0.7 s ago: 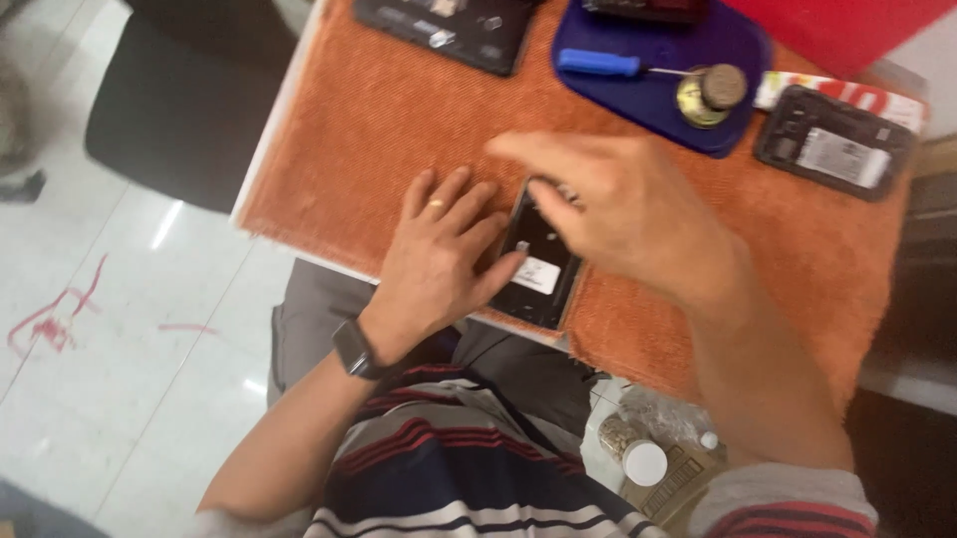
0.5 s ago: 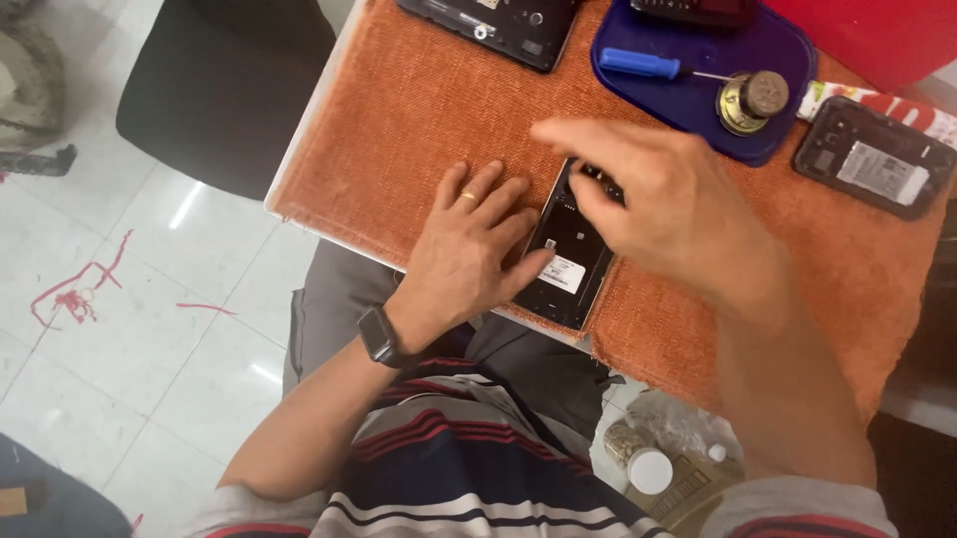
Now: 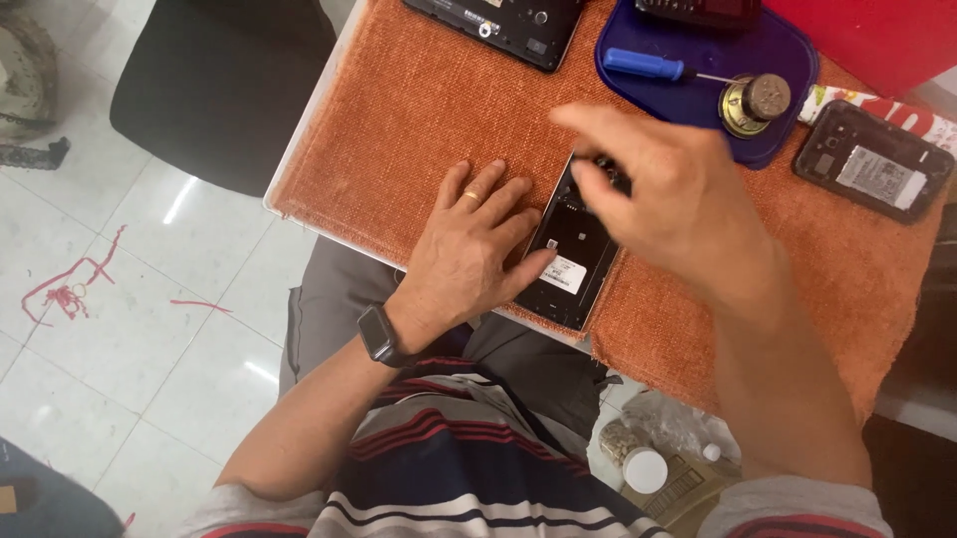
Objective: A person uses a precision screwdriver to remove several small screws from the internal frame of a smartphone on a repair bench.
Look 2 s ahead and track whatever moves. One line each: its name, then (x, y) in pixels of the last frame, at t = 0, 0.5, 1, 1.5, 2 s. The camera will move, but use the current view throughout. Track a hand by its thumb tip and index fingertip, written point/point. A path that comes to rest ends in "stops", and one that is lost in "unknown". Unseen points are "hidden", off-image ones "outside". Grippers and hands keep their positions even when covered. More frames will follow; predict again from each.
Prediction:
right hand: (584, 158)/(556, 107) (562, 159)/(555, 121) (562, 169)/(551, 126) (576, 174)/(538, 131) (579, 173)/(541, 118)

